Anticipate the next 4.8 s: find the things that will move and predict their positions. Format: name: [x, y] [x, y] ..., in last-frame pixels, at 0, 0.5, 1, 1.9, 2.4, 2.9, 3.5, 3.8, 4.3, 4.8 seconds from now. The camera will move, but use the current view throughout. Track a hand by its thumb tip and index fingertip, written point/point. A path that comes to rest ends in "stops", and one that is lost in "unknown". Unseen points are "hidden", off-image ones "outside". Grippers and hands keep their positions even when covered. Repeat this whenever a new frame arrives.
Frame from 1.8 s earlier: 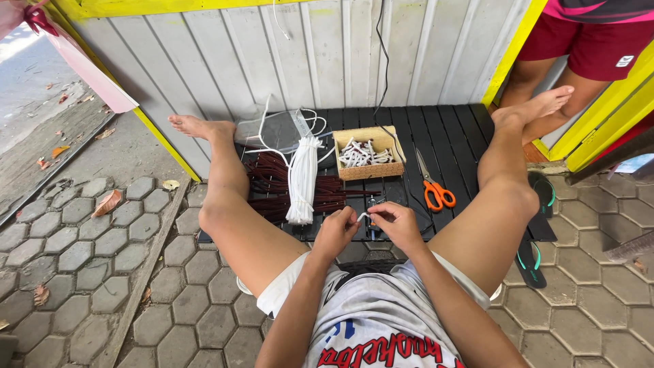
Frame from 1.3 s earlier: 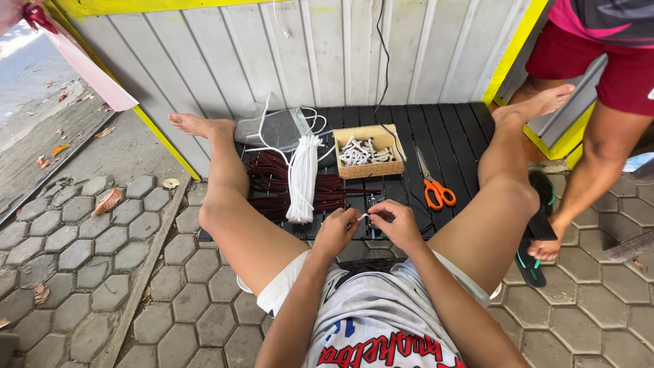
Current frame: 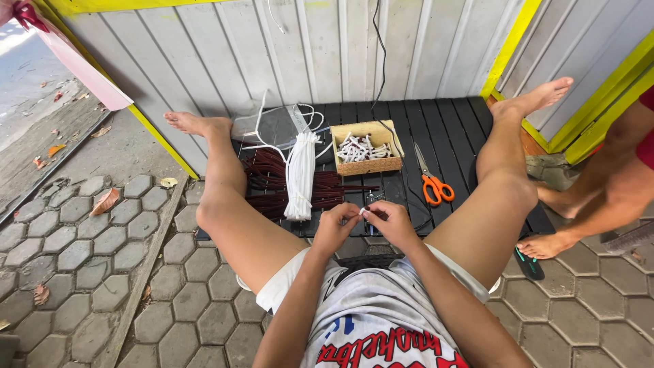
short white cord piece: [362, 212] [358, 214] [361, 211] [352, 163] hidden hidden hidden hidden hidden hidden
short white cord piece: hidden hidden hidden hidden hidden hidden [341, 226] [374, 198] [361, 214] [366, 206]
left hand: [360, 217]/[362, 212] [352, 217]/[353, 214] [359, 217]/[358, 214] [354, 169]/[350, 169] [376, 189]/[374, 188] [327, 210]/[324, 214] [331, 226]/[332, 223] [331, 224]/[331, 222] [358, 217]/[363, 212] [364, 213]/[369, 210]
right hand: [364, 213]/[363, 210] [362, 239]/[361, 243] [361, 221]/[360, 214] [401, 188]/[405, 208] [385, 196]/[383, 204] [403, 200]/[396, 202] [349, 227]/[351, 226] [382, 209]/[386, 210] [366, 215]/[363, 218] [372, 203]/[367, 200]

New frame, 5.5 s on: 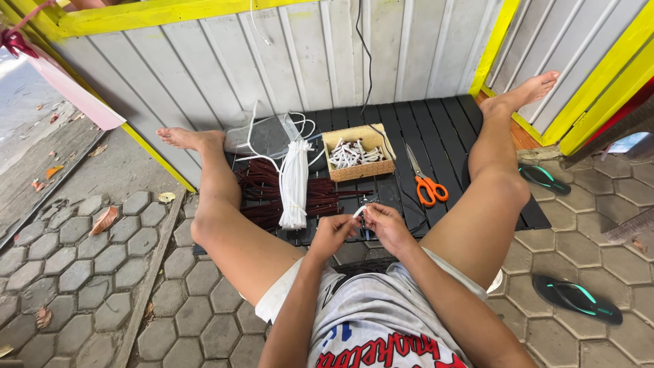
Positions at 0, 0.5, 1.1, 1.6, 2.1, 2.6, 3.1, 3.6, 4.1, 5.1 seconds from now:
short white cord piece: [359, 211] [318, 196] [332, 202] [328, 201] [326, 203] [338, 205] [340, 207] [338, 205] [339, 206] [326, 201]
left hand: [356, 220]/[360, 219] [322, 205]/[326, 200] [339, 209]/[340, 206] [335, 210]/[339, 210] [334, 211]/[339, 212] [338, 211]/[341, 215] [340, 216]/[343, 222] [340, 216]/[344, 222] [343, 217]/[347, 221] [327, 211]/[333, 216]
right hand: [367, 207]/[361, 208] [344, 214]/[343, 209] [339, 212]/[338, 213] [339, 220]/[341, 211] [340, 217]/[339, 219] [342, 219]/[342, 219] [342, 218]/[338, 213] [344, 219]/[343, 217] [345, 223]/[346, 220] [385, 232]/[380, 206]

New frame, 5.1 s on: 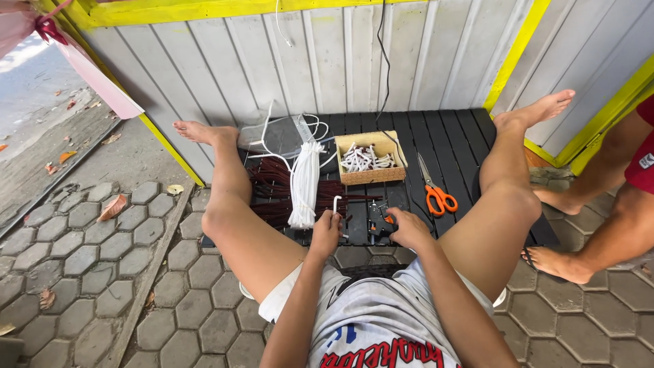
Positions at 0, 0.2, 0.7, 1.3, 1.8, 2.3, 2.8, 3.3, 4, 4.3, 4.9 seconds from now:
right hand: [392, 238]/[388, 212] [388, 230]/[384, 214] [375, 211]/[383, 224] [375, 209]/[384, 223] [374, 211]/[384, 225] [373, 213]/[383, 226] [375, 210]/[385, 224] [375, 209]/[384, 220] [377, 212]/[385, 220] [373, 215]/[381, 223] [377, 211]/[386, 222]

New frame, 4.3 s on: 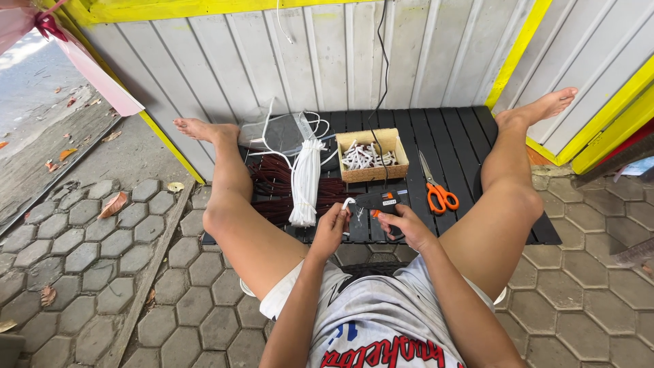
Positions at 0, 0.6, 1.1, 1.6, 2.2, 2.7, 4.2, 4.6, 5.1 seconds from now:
left hand: [345, 209]/[351, 219] [342, 208]/[348, 218] [342, 209]/[347, 218] [342, 209]/[348, 218] [337, 207]/[344, 216] [308, 200]/[317, 204] [355, 211]/[363, 216] stops
right hand: [375, 213]/[383, 221] [379, 209]/[388, 220] [379, 206]/[389, 219] [377, 208]/[387, 221] [377, 210]/[385, 220] [389, 225]/[394, 209] [366, 217]/[368, 215] [362, 218]/[363, 218] [361, 212]/[359, 214]

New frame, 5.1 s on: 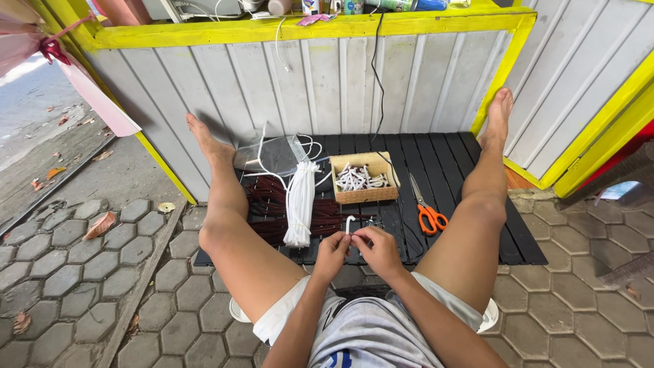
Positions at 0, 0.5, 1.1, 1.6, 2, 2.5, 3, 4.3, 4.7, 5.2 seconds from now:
short white cord piece: [348, 223] [343, 229] [352, 236] [355, 236] [356, 239] [356, 240] [355, 239] [355, 239] [353, 237] [358, 241]
left hand: [348, 234]/[356, 238] [347, 241]/[349, 236] [347, 244]/[351, 241] [348, 245]/[351, 241] [349, 247]/[353, 243] [350, 247]/[355, 243] [354, 244]/[356, 244] [352, 242]/[356, 242] [349, 239]/[354, 237] [356, 241]/[361, 240]
right hand: [355, 235]/[353, 237] [372, 228]/[371, 224] [371, 227]/[371, 222] [366, 234]/[365, 229] [362, 239]/[362, 232] [363, 238]/[363, 232] [361, 239]/[360, 235] [361, 238]/[360, 234] [367, 234]/[366, 224] [355, 250]/[354, 231]

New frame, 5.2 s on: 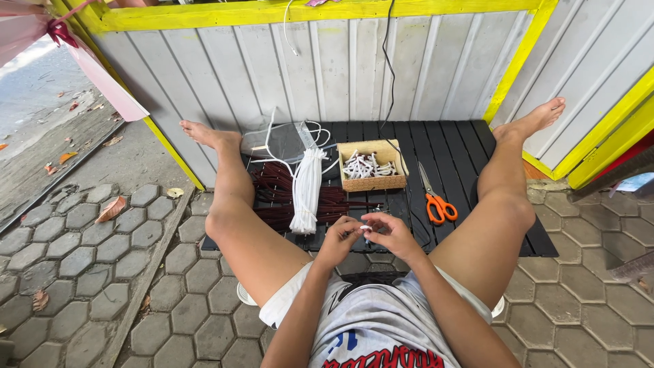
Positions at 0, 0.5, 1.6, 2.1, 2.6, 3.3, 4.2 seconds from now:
short white cord piece: [365, 227] [372, 241] [360, 224] [358, 220] [361, 222] [353, 217] [360, 222]
left hand: [363, 227]/[368, 227] [368, 243]/[371, 241] [357, 231]/[362, 232] stops
right hand: [362, 236]/[361, 217] [375, 220]/[373, 218] [384, 212]/[388, 227] [379, 218]/[375, 215] [366, 225]/[366, 218] [364, 232]/[366, 228] [367, 228]/[370, 226]

